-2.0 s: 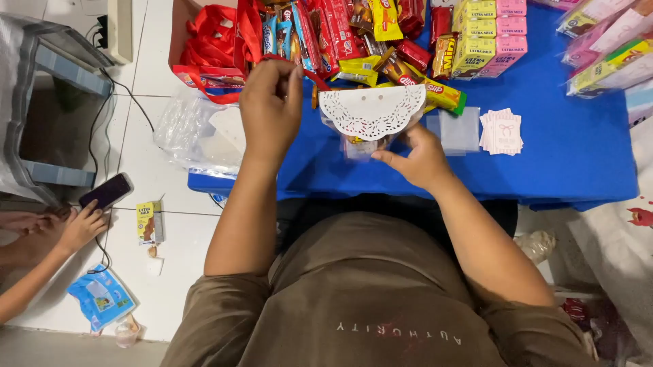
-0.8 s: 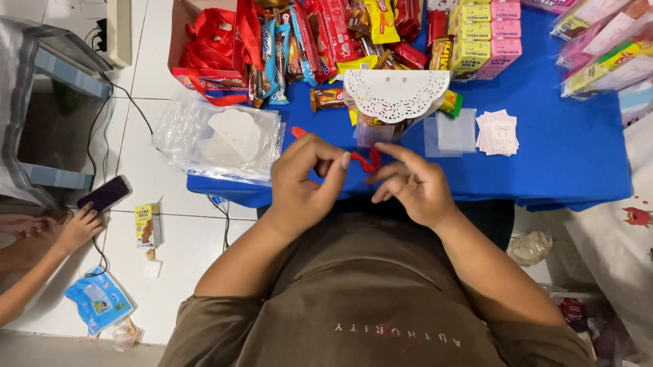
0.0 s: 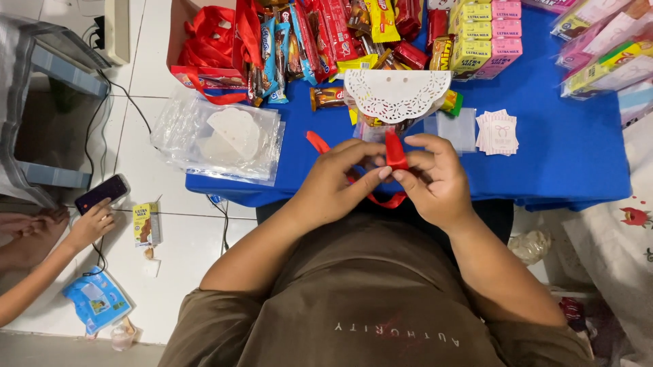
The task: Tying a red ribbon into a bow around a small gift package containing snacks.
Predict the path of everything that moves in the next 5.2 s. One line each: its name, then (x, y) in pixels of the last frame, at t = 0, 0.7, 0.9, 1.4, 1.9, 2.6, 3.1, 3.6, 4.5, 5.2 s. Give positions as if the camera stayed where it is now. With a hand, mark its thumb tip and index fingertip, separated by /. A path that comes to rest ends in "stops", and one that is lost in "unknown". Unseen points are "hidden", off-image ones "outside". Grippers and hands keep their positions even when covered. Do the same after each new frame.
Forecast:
red satin ribbon strip: (392, 168) (400, 183) (397, 185) (404, 180) (393, 172) (364, 186) (366, 190) (384, 189) (389, 190) (383, 195)
left hand: (387, 170)/(391, 151) (395, 180)/(401, 183) (396, 169)/(399, 164) (403, 173)/(414, 140) (409, 172)/(414, 150) (280, 100)/(296, 95) (248, 155)/(250, 138) (392, 158)/(407, 163) (397, 158)/(397, 151) (391, 154)/(390, 149)
right hand: (390, 173)/(405, 139) (398, 160)/(401, 156) (394, 159)/(398, 153) (397, 161)/(398, 159) (398, 158)/(392, 168) (384, 167)/(385, 181) (401, 165)/(400, 178) (400, 160)/(393, 166) (394, 158)/(390, 160) (397, 154)/(397, 147)

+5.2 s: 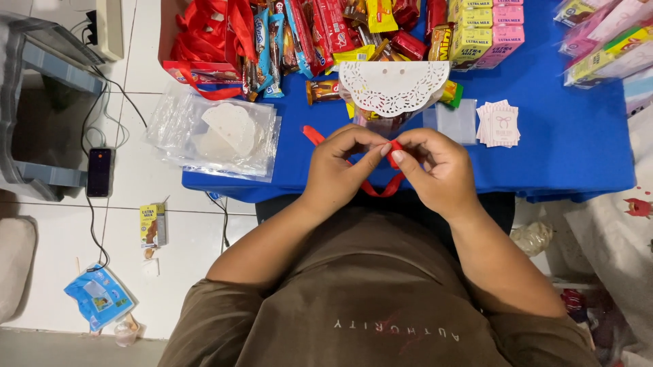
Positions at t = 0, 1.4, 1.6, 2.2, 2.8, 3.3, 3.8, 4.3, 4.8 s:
left hand: (388, 149)/(386, 144) (387, 149)/(394, 142) (389, 150)/(392, 140) (388, 147)/(392, 140) (392, 148)/(394, 142) (391, 143)/(395, 143) (393, 146)/(394, 145) (390, 146)/(390, 149) (371, 127)/(350, 105)
right hand: (394, 149)/(394, 141) (397, 143)/(398, 136) (401, 141)/(400, 141) (400, 137)/(394, 143) (404, 134)/(400, 143) (404, 134)/(395, 141) (393, 152)/(399, 134) (398, 139)/(397, 142) (408, 129)/(409, 127)

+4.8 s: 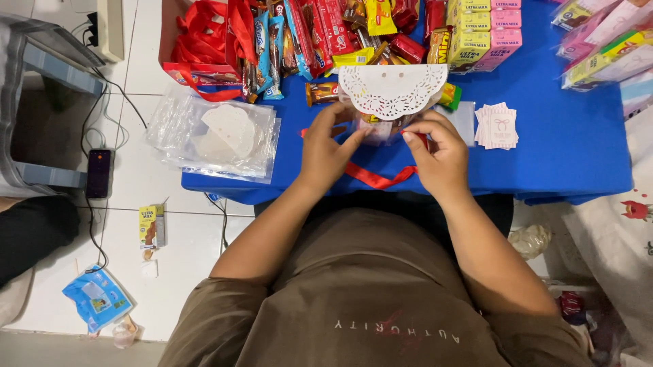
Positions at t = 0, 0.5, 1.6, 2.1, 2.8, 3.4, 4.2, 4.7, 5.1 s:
clear snack gift bag with white doily top: (390, 102) (384, 110) (383, 115) (379, 117) (376, 119) stops
left hand: (370, 128)/(350, 107) (380, 148)/(331, 89) (375, 104)/(371, 99) (372, 106)/(371, 103) (374, 107)/(372, 104) (345, 91)/(370, 100) (377, 103)/(380, 98) (369, 96)/(372, 100) (362, 93)/(366, 92)
right hand: (407, 131)/(408, 129) (411, 128)/(413, 124) (398, 103)/(396, 104) (391, 100)/(391, 101) (387, 97)/(387, 105) (391, 96)/(390, 103) (380, 101)/(380, 92) (392, 100)/(385, 99) (388, 102)/(386, 103)

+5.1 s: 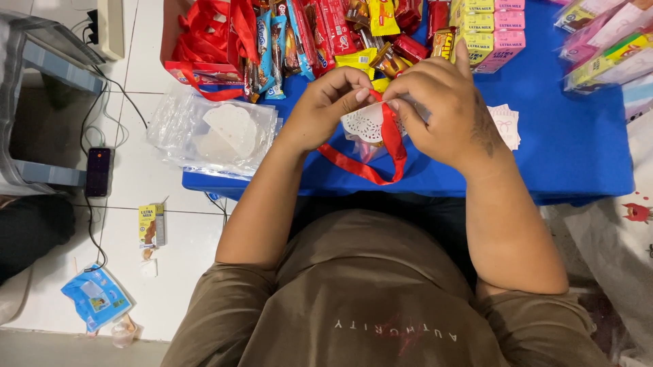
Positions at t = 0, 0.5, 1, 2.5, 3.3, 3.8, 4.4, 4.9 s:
clear snack gift bag with white doily top: (377, 123) (379, 125) (380, 122) (379, 126) (374, 114) (377, 109) stops
red satin ribbon strip: (388, 173) (387, 148) (382, 124) (386, 138) (388, 132) (387, 128) (388, 138) (394, 126)
left hand: (366, 93)/(370, 92) (359, 74)/(361, 79) (326, 64)/(327, 74) (362, 151)/(358, 111) (330, 103)/(327, 123) (336, 148)/(327, 135) (384, 177)/(387, 162) (387, 159)/(387, 152)
right hand: (392, 102)/(390, 104) (396, 105)/(394, 105) (375, 135)/(389, 97) (442, 112)/(459, 78) (421, 97)/(430, 116) (405, 152)/(415, 137) (396, 172)/(404, 156) (385, 158)/(397, 133)

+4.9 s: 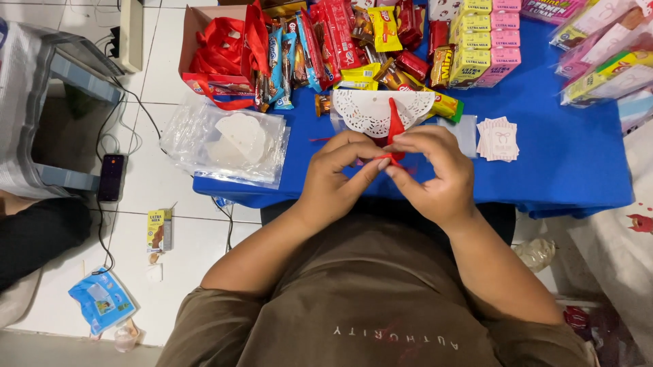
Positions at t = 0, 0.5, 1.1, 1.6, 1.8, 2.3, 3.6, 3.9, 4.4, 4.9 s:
red satin ribbon strip: (395, 133) (399, 129) (402, 125) (397, 125) (399, 123) stops
left hand: (388, 162)/(388, 155) (387, 144)/(388, 137) (381, 141)/(384, 137) (379, 139)/(382, 131) (383, 146)/(389, 137) (384, 146)/(385, 137) (385, 145)/(385, 138) (385, 142)/(387, 137) (385, 143)/(385, 139) (380, 141)/(378, 145)
right hand: (386, 161)/(398, 138) (394, 142)/(397, 138) (395, 139)/(385, 139) (400, 144)/(392, 129) (391, 137)/(393, 132) (389, 140)/(391, 135) (391, 138)/(391, 141) (396, 133)/(388, 141) (386, 144)/(391, 136) (390, 137)/(392, 137)

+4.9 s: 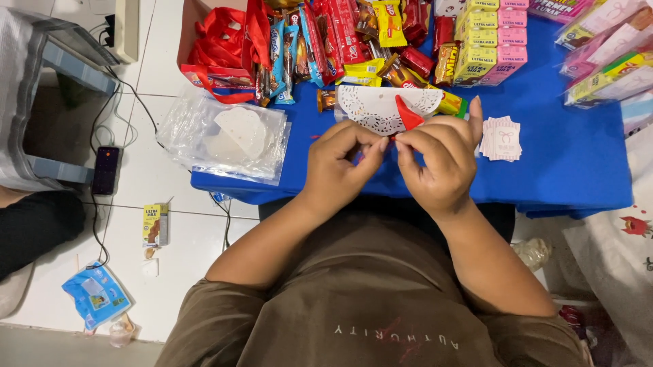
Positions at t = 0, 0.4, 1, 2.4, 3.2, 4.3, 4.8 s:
clear snack gift bag with white doily top: (387, 113) (383, 119) (391, 125) (381, 140) (389, 148) (406, 129) (408, 136)
red satin ribbon strip: (408, 118) (412, 113) (411, 128) (405, 134) (368, 115) (377, 122) (395, 138)
left hand: (387, 140)/(385, 144) (368, 99)/(364, 72) (384, 121)/(383, 116) (384, 124)/(385, 118) (342, 106)/(346, 104) (402, 165)/(391, 163) (381, 108)/(389, 95)
right hand: (397, 135)/(399, 136) (400, 123)/(406, 125) (402, 113)/(407, 119) (389, 119)/(396, 123) (399, 124)/(397, 135) (363, 160)/(404, 122) (384, 174)/(392, 142)

